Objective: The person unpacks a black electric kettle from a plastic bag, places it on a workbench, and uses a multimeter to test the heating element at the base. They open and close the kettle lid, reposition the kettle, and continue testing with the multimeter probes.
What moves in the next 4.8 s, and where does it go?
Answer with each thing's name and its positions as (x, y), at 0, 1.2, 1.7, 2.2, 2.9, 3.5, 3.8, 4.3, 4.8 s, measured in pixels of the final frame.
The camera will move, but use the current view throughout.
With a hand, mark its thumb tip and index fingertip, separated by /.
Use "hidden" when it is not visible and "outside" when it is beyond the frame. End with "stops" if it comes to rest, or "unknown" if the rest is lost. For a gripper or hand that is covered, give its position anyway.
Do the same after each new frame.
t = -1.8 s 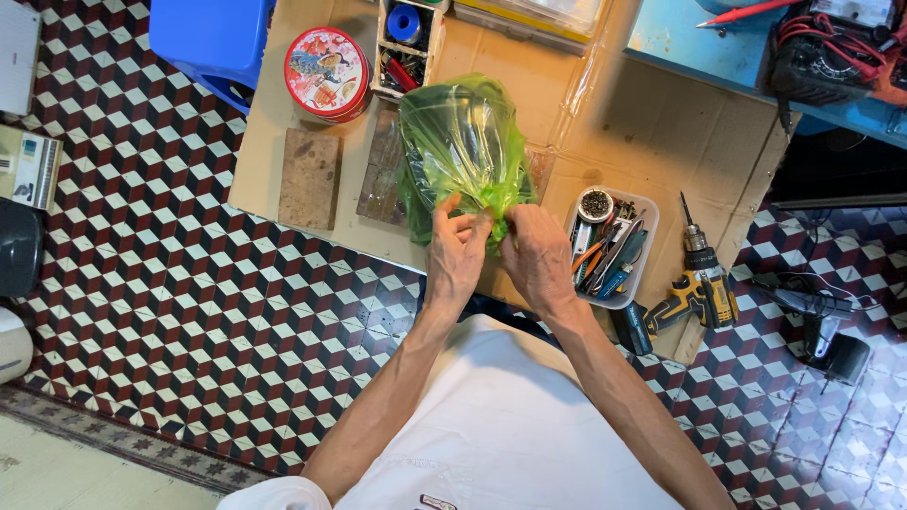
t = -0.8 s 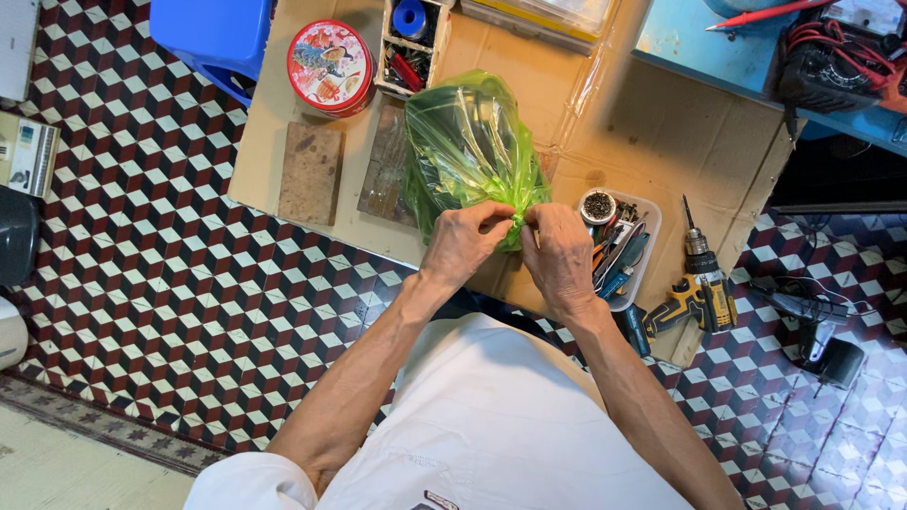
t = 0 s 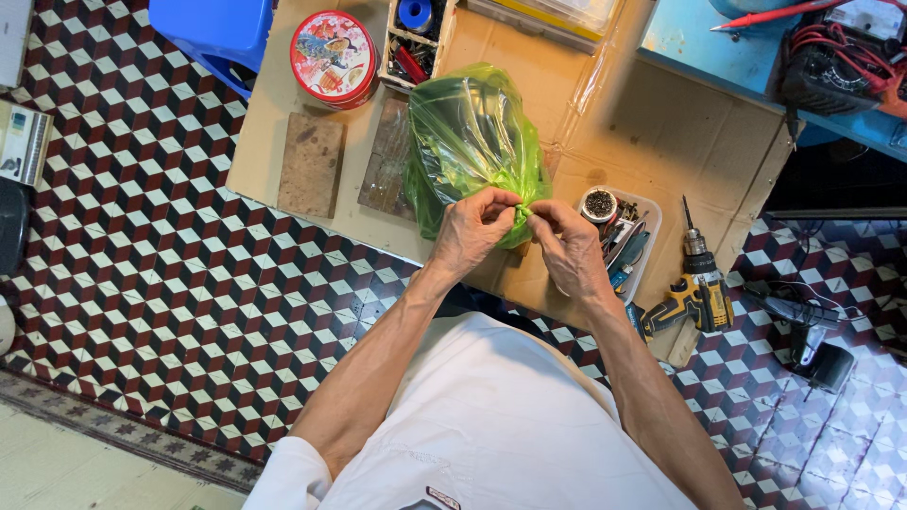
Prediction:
left hand: (510, 211)/(513, 201) (520, 211)/(516, 206) (527, 215)/(524, 210) (524, 218)/(520, 212) (524, 221)/(522, 215) (523, 226)/(518, 217) (525, 209)/(523, 216) (530, 215)/(520, 215) (527, 207)/(525, 209)
right hand: (531, 221)/(529, 212) (533, 219)/(537, 205) (537, 226)/(544, 226) (549, 222)/(548, 223) (533, 232)/(537, 222) (531, 241)/(532, 227) (535, 234)/(540, 223) (539, 231)/(546, 232) (537, 213)/(541, 208)

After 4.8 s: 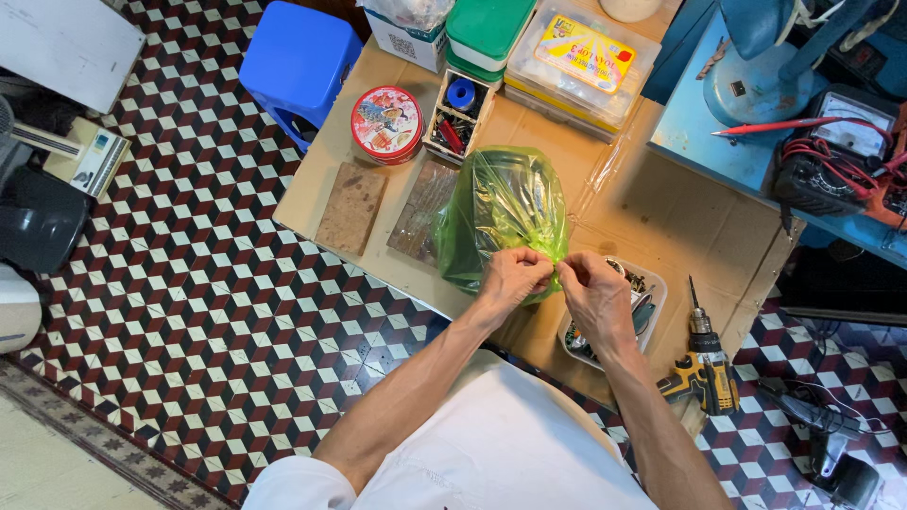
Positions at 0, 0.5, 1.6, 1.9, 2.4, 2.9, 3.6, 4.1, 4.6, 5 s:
left hand: (550, 266)/(548, 268) (544, 265)/(542, 262) (539, 268)/(537, 262) (541, 268)/(544, 257) (542, 270)/(537, 268) (539, 272)/(536, 265) (537, 256)/(538, 248) (539, 261)/(536, 261) (524, 247)/(523, 241) (515, 225)/(521, 232)
right hand: (560, 269)/(564, 266) (559, 267)/(553, 267) (550, 276)/(550, 279) (553, 274)/(556, 276) (548, 270)/(548, 269) (547, 273)/(542, 278) (548, 277)/(543, 278) (547, 271)/(543, 272) (539, 282)/(540, 293) (555, 266)/(552, 256)

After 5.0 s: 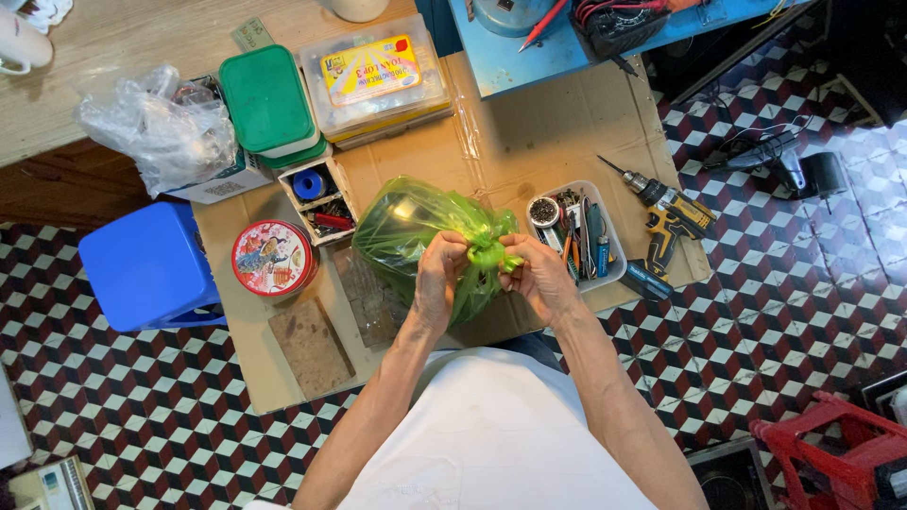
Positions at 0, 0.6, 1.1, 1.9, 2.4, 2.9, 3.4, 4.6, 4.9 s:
green translucent plastic bag: (428, 244) (418, 231) (438, 225) (441, 211) (439, 215) (450, 233) (468, 243) (355, 263) (391, 283)
black electric kettle: hidden (454, 233) (454, 233) (454, 233) (466, 236) (475, 292) (481, 300) (392, 259) (348, 268)
left hand: (456, 244)/(465, 244) (324, 192)/(299, 134) (400, 252)/(378, 192) (385, 202)/(375, 210) (395, 218)/(389, 226) (407, 248)/(428, 253) (411, 262)/(424, 265) (370, 267)/(348, 256) (308, 258)/(314, 250)
right hand: (512, 246)/(503, 240) (562, 297)/(549, 285) (476, 260)/(467, 247) (425, 176)/(442, 191) (443, 209)/(449, 188) (504, 250)/(493, 239) (533, 259)/(541, 258) (400, 307)/(386, 283) (442, 334)/(451, 328)

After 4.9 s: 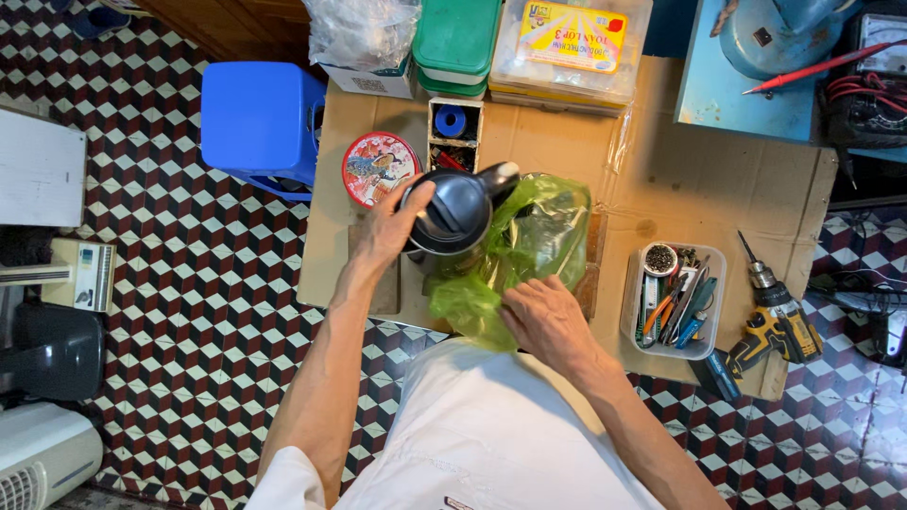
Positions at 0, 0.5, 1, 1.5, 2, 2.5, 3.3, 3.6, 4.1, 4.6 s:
green translucent plastic bag: (517, 258) (556, 262) (555, 269) (539, 261) (632, 222) (632, 222) (646, 275) (634, 284) (640, 275) (642, 248)
black electric kettle: (453, 213) (434, 234) (442, 243) (408, 201) (429, 187) (428, 202) (463, 239) stops
round black kettle base with power cord: hidden (538, 235) (537, 245) (545, 231) (723, 268) (547, 168) (547, 168) (547, 168) (566, 169) (564, 141)
left hand: (428, 187)/(426, 179) (409, 212)/(398, 189) (475, 294)/(428, 200) (393, 205)/(322, 166) (387, 176)/(335, 158) (436, 213)/(357, 154) (628, 283)/(615, 279) (584, 288)/(593, 279) (671, 107)/(655, 118) (616, 79)/(609, 89)
right hand: (507, 316)/(517, 314) (633, 314)/(644, 303) (566, 246)/(577, 252) (585, 225)/(581, 227) (782, 273)/(773, 245) (560, 207)/(554, 195) (622, 372)/(623, 359) (596, 391)/(598, 376) (594, 374)/(589, 366) (626, 344)/(627, 330)

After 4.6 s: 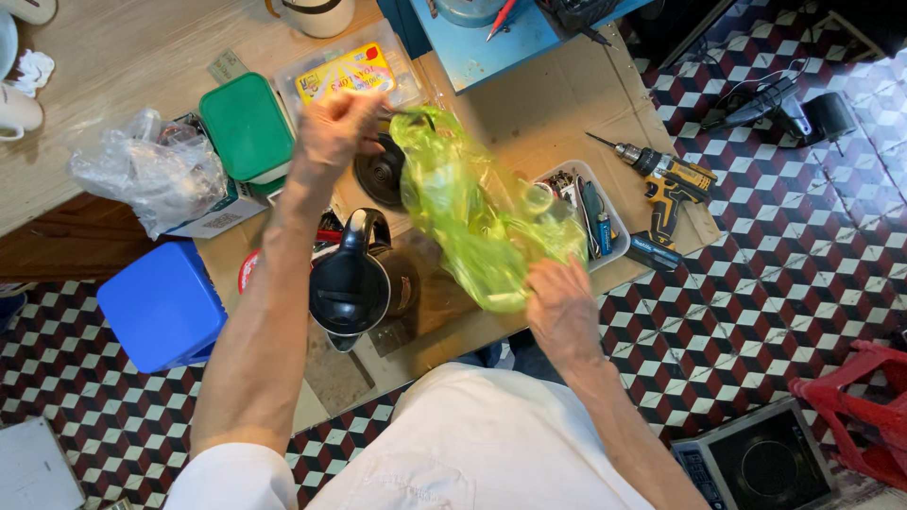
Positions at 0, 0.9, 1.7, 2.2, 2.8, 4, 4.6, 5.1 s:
green translucent plastic bag: (485, 215) (483, 217) (481, 258) (619, 362) (779, 490) hidden hidden hidden
round black kettle base with power cord: (383, 170) (403, 193) (385, 177) (275, 181) stops
left hand: (371, 106)/(378, 114) (344, 115)/(358, 97) (219, 134)/(214, 124) (593, 324)/(609, 310) (810, 443)/(808, 467) unknown
right hand: (538, 297)/(531, 285) (460, 203)/(482, 172) (508, 328)/(506, 321) (641, 346)/(641, 320) (756, 496)/(782, 480) unknown

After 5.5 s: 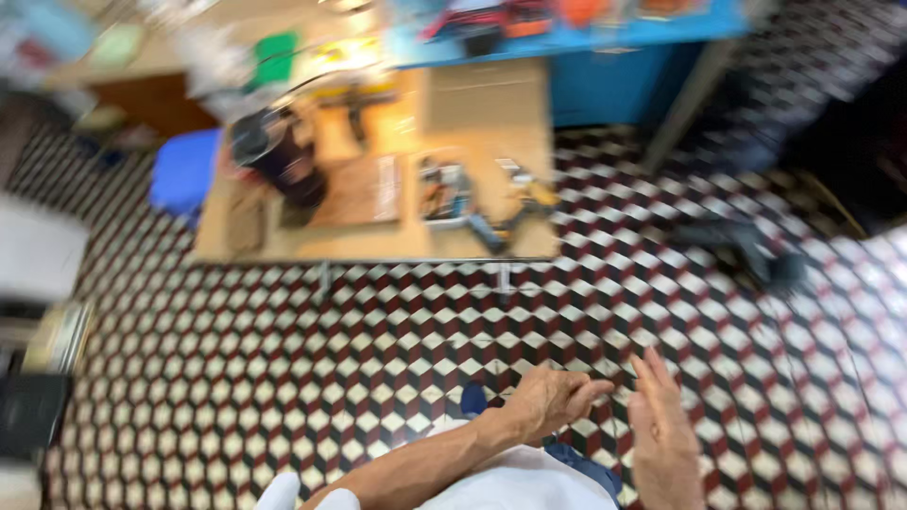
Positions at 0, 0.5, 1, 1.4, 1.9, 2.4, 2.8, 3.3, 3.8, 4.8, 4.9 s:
black electric kettle: (279, 156) (279, 156) (279, 156) (279, 156) (1, 302) (49, 273) (25, 270) (24, 272) (34, 294) (77, 312) (72, 307)
left hand: (604, 391)/(583, 400) (307, 375)/(326, 393) outside outside outside outside outside outside outside outside outside
right hand: (637, 386)/(636, 354) (339, 382)/(351, 336) (109, 427)/(115, 384) outside outside outside/(23, 308) outside/(6, 302) (3, 331)/(30, 305) (57, 360)/(62, 346) (151, 360)/(152, 346) (132, 358)/(137, 339)

